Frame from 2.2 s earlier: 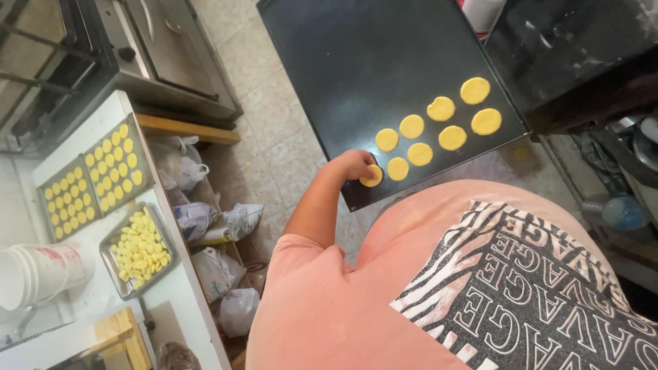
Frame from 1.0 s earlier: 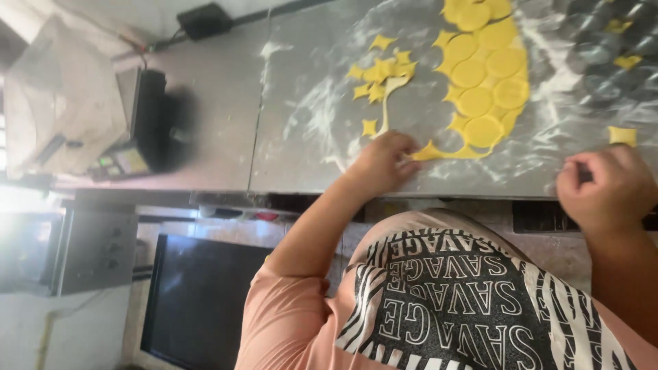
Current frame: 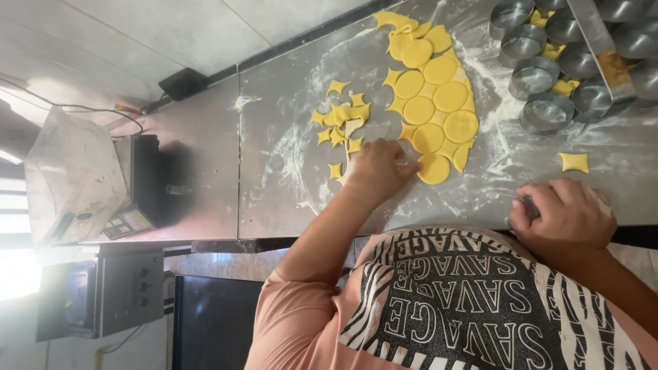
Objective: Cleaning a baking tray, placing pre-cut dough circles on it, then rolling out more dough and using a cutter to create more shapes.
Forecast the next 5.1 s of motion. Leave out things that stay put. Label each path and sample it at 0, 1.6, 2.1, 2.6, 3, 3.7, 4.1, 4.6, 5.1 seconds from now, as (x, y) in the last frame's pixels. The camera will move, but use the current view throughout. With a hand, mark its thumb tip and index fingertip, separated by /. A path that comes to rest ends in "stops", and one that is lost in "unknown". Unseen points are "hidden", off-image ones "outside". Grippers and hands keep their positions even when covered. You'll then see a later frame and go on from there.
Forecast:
yellow dough circle: (433, 169) (233, 226) (239, 364) stops
yellow dough circle: (416, 52) (416, 52) (416, 52) (416, 52) (416, 52) (461, 13) (414, 47) (252, 237) (226, 296)
left hand: (422, 164)/(402, 161) (233, 237)/(224, 227) (237, 234)/(217, 228) (323, 222)/(320, 209) (413, 64)/(418, 46) (453, 32)/(432, 21) (411, 58)/(396, 51) (265, 232)/(255, 234) (236, 291)/(230, 293)

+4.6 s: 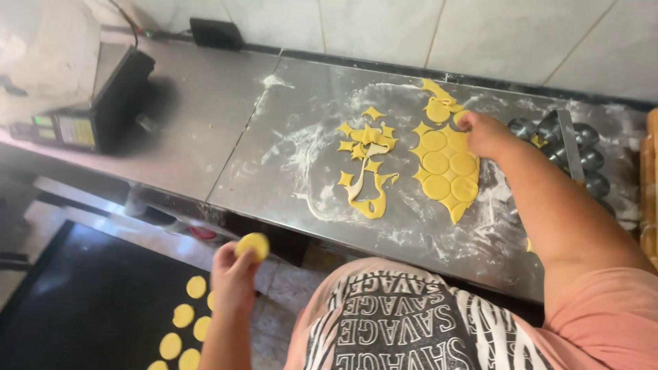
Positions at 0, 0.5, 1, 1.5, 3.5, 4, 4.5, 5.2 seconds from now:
yellow dough circle: (252, 248) (203, 305) (222, 288) (230, 280) (203, 327) outside outside outside
yellow dough circle: (461, 142) (461, 142) (464, 146) (463, 140) hidden hidden (276, 273) (289, 258)
cut sheet of yellow dough: (449, 174) (449, 174) (446, 176) (448, 174) hidden hidden hidden (382, 246)
left hand: (253, 249)/(241, 248) (200, 304)/(192, 305) (222, 287)/(214, 286) (230, 279)/(225, 278) (213, 317)/(203, 316) outside (157, 347)/(157, 335) (283, 261)/(290, 250)
right hand: (475, 136)/(462, 126) (466, 129)/(459, 129) (452, 154)/(470, 133) (459, 143)/(460, 136) unknown

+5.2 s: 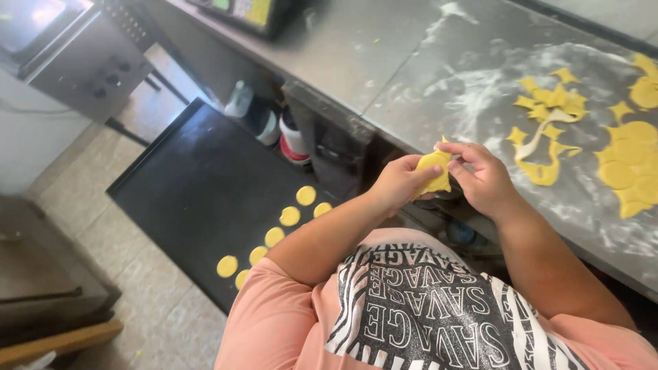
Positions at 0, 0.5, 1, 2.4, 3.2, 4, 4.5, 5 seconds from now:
yellow dough circle: (434, 171) (468, 162) (482, 135) (483, 141) (476, 152) (434, 195) (343, 222) (284, 250)
left hand: (443, 166)/(437, 163) (478, 155)/(471, 152) (490, 143)/(470, 129) (493, 137)/(467, 131) (481, 147)/(463, 140) (434, 193)/(426, 173) (341, 226)/(321, 200) (283, 252)/(274, 240)
right hand: (450, 161)/(442, 144) (498, 133)/(502, 104) (502, 141)/(508, 139) (490, 163)/(497, 156) (500, 156)/(509, 127) (425, 230)/(419, 166) (349, 220)/(350, 213) (307, 245)/(307, 239)

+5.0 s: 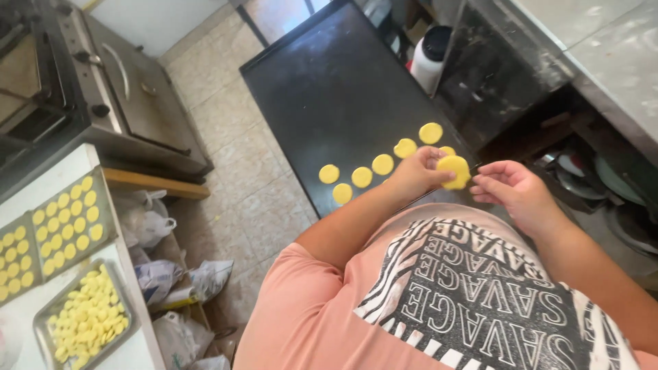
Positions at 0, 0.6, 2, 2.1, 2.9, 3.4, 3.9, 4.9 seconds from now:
yellow dough circle: (452, 172) (346, 148) (349, 159) stops
left hand: (452, 173)/(444, 157) (343, 151)/(345, 136) (355, 151)/(349, 129) (367, 149)/(361, 130) (508, 166)/(506, 157) (549, 169)/(547, 161) (615, 181)/(619, 169) outside
right hand: (484, 180)/(484, 173) (553, 214)/(558, 212) outside outside outside outside outside outside

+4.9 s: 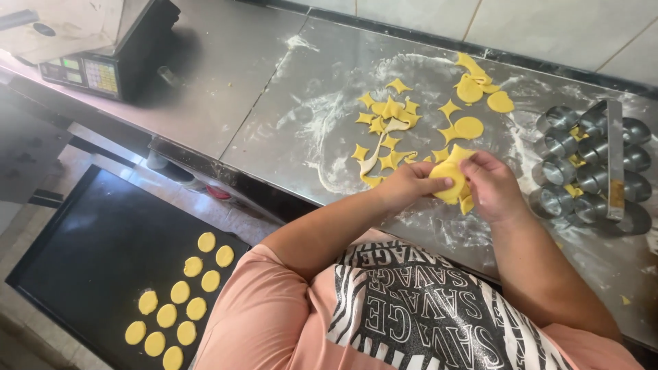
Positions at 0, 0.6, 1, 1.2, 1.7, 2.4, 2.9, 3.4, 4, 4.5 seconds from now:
yellow dough circle: (448, 182) (383, 214) (328, 211) (282, 226) (209, 259) (169, 253) (153, 283) stops
left hand: (457, 186)/(454, 178) (396, 212)/(400, 203) (344, 202)/(351, 198) (298, 215)/(310, 213) (232, 245)/(245, 242) (174, 249)/(177, 238) (189, 237)/(178, 225) (180, 256)/(157, 255) (319, 162)/(319, 150) (467, 151)/(468, 142)
right hand: (462, 162)/(463, 167) (422, 184)/(428, 177) (340, 231)/(352, 194) (308, 245)/(317, 199) (236, 278)/(225, 233) (319, 263)/(322, 246) (354, 250)/(357, 231) (469, 210)/(476, 206) (475, 176)/(503, 160) (471, 175)/(498, 160)

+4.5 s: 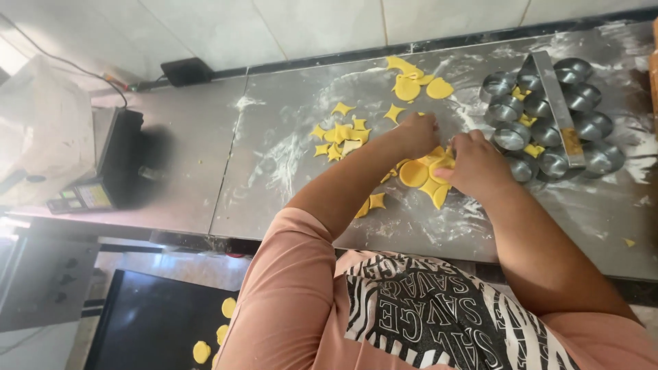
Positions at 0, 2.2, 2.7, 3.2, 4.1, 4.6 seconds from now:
yellow dough circle: (433, 151) (194, 339) (200, 337) (203, 342) (214, 355) (214, 355)
yellow dough circle: (413, 174) (413, 174) (413, 174) (413, 174) (427, 189) (419, 194)
cut sheet of yellow dough: (437, 180) hidden hidden (475, 169) (449, 203) (451, 203)
left hand: (433, 143)/(432, 134) (200, 333)/(195, 330) (207, 329)/(204, 323) (196, 309)/(180, 306) (434, 197)/(431, 158) (422, 203)/(423, 184)

